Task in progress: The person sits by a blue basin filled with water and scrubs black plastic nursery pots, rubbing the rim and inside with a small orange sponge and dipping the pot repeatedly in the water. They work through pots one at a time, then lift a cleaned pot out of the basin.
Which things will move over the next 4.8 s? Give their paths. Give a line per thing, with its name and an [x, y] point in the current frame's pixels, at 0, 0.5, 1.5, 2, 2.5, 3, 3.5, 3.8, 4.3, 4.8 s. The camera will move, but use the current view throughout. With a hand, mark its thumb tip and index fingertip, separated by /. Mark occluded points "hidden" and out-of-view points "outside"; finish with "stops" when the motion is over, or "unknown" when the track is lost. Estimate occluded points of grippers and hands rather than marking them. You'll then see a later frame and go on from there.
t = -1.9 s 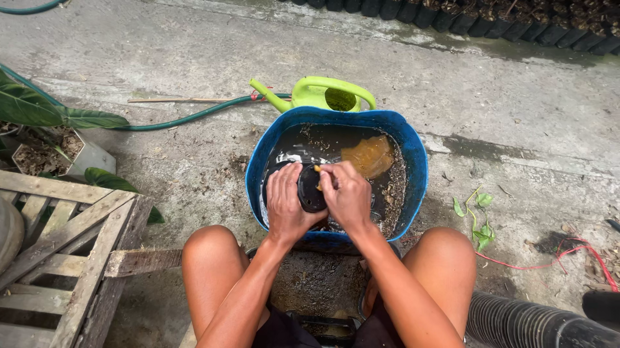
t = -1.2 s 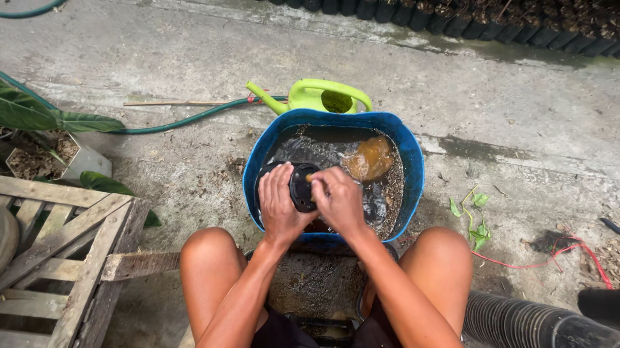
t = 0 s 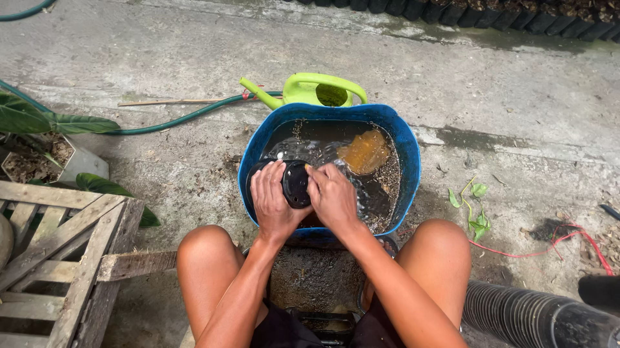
black plastic nursery pot: [289, 184] [287, 184] [292, 183] [290, 185] [272, 177] [288, 174] stops
small orange sponge: [308, 168] [312, 165] [314, 166] [311, 193] [318, 198] [326, 157] [315, 179] hidden hidden hidden
left hand: [312, 196]/[282, 164] [312, 196]/[285, 164] [313, 197]/[280, 163] [309, 197]/[278, 162] [297, 188]/[245, 161] [309, 188]/[266, 157] [311, 188]/[285, 157] [309, 188]/[283, 158] [308, 189]/[282, 159] [307, 184]/[280, 157]
right hand: [310, 178]/[308, 167] [314, 176]/[311, 166] [319, 170]/[314, 161] [314, 198]/[314, 192] [311, 193]/[313, 204] [333, 156]/[328, 154] [315, 185]/[313, 175] [315, 189]/[310, 186] [313, 186]/[312, 183] [308, 187]/[306, 183]

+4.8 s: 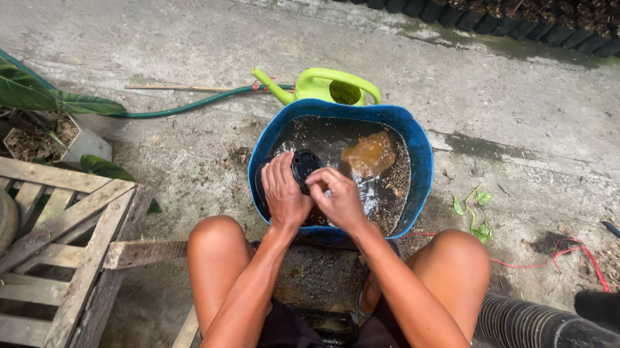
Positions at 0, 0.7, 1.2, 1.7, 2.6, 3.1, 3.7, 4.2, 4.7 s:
black plastic nursery pot: [298, 172] [298, 173] [298, 170] [284, 165] [284, 170] [293, 175] [296, 183] [298, 181] [291, 179]
small orange sponge: hidden [321, 163] [322, 165] [331, 169] [309, 181] [320, 188] [296, 158] [304, 157] [321, 159]
left hand: [313, 180]/[289, 151] [320, 186]/[287, 152] [317, 186]/[283, 151] [305, 175]/[262, 147] [307, 183]/[264, 153] [313, 190]/[270, 153] [313, 194]/[291, 158] [315, 200]/[297, 161] [310, 200]/[292, 164]
right hand: [315, 183]/[313, 179] [325, 168]/[326, 161] [329, 170]/[327, 162] [331, 174]/[331, 169] [309, 181]/[307, 176] [319, 187]/[317, 182] [307, 169]/[302, 160] [313, 165]/[308, 158] [329, 162]/[324, 156]

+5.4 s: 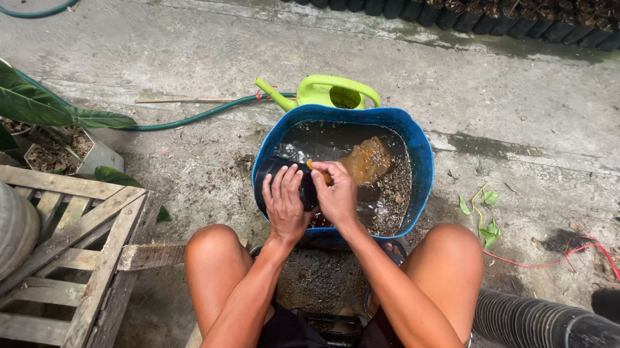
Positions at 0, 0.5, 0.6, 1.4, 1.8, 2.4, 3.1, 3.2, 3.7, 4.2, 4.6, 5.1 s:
black plastic nursery pot: [293, 185] [291, 187] [289, 187] [290, 178] [302, 179] [312, 183] [298, 193] [301, 188] [308, 181] [295, 175] [296, 177] [307, 188]
small orange sponge: [316, 169] [313, 171] [310, 176] [324, 199] [332, 163] [331, 171] [311, 176] [317, 174] [338, 163] [335, 164] [316, 173] [321, 175]
left hand: [315, 200]/[300, 171] [315, 201]/[299, 172] [314, 201]/[300, 172] [312, 190]/[266, 160] [321, 194]/[281, 159] [327, 204]/[298, 159] [327, 204]/[296, 161] [322, 197]/[291, 158] [324, 198]/[283, 156] [316, 188]/[273, 157] [317, 187]/[276, 159] [323, 203]/[292, 167]
right hand: [313, 174]/[312, 167] [312, 178]/[308, 170] [310, 182]/[307, 175] [325, 200]/[322, 196] [337, 162]/[333, 158] [329, 176]/[331, 161] [317, 180]/[317, 174] [315, 189]/[313, 182] [341, 160]/[340, 156] [337, 162]/[335, 158] [321, 182]/[317, 174] [321, 171]/[318, 168]

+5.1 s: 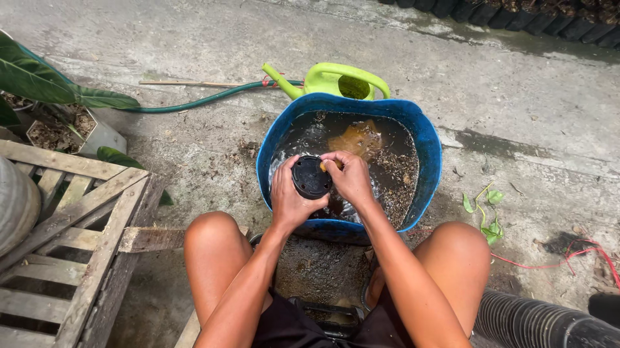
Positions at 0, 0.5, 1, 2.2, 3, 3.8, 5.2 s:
black plastic nursery pot: [310, 178] [301, 178] [298, 171] [311, 180] [308, 178] [300, 155] [327, 184]
small orange sponge: [325, 165] [317, 169] [311, 172] [310, 169] [320, 152] [339, 146] [329, 147]
left hand: [326, 194]/[296, 155] [321, 181]/[279, 149] [318, 179]/[280, 153] [333, 197]/[305, 152] [329, 197]/[301, 150] [300, 159]/[268, 158] [325, 186]/[322, 181]
right hand: [325, 162]/[323, 158] [342, 195]/[341, 187] [315, 180]/[319, 176] [318, 171]/[315, 166] [329, 159]/[326, 152] [343, 157]/[344, 152] [334, 151]/[331, 147]

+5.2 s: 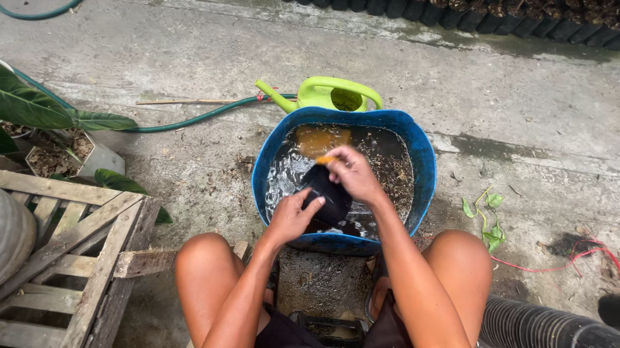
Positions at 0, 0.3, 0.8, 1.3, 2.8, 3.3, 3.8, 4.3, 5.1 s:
black plastic nursery pot: [325, 196] [299, 180] [303, 177] [307, 173] [300, 178] [295, 179] [290, 168] [299, 172] [295, 170]
small orange sponge: [325, 159] [336, 183] [325, 162] [311, 179] [321, 166] [328, 161] [296, 196] [301, 195] [309, 192]
left hand: [323, 199]/[320, 193] [291, 184]/[295, 173] [297, 179]/[300, 166] [303, 179]/[311, 168] [290, 181]/[299, 175] [278, 178]/[296, 168] [269, 174]/[289, 162] [289, 176]/[292, 165] [276, 172]/[293, 161]
right hand: [331, 163]/[327, 159] [337, 182]/[336, 183] [329, 170]/[328, 163] [318, 185]/[317, 178] [318, 174]/[319, 173] [320, 175]/[321, 172] [301, 203]/[299, 197] [330, 218]/[330, 211] [316, 195]/[317, 189]

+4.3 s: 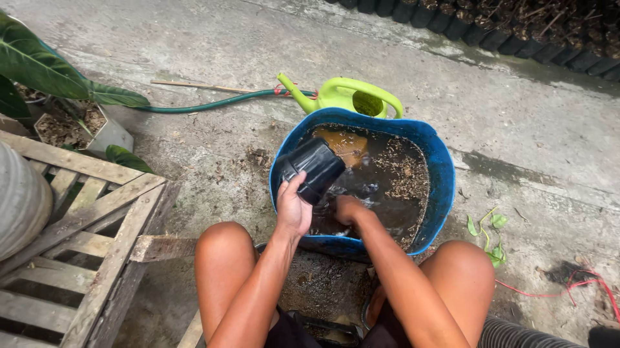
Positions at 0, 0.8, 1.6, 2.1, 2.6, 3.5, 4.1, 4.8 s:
black plastic nursery pot: [311, 169] [307, 166] [323, 168] [320, 173] [322, 177] [323, 182] [301, 161] [324, 176]
small orange sponge: [311, 192] [319, 190] [320, 187] hidden hidden [322, 174] [341, 201] [344, 169]
left hand: [300, 172]/[305, 161] [287, 166]/[305, 157] [300, 172]/[320, 167] [323, 183]/[332, 176] [332, 201]/[334, 181] [339, 209]/[339, 193] [310, 180]/[303, 160] [292, 166]/[310, 158]
right hand: [332, 218]/[333, 211] [326, 194]/[327, 188] [320, 190]/[323, 189] [334, 175]/[335, 172] [336, 169]/[335, 166] [329, 168]/[329, 168] [337, 198]/[331, 192] [350, 174]/[347, 165]

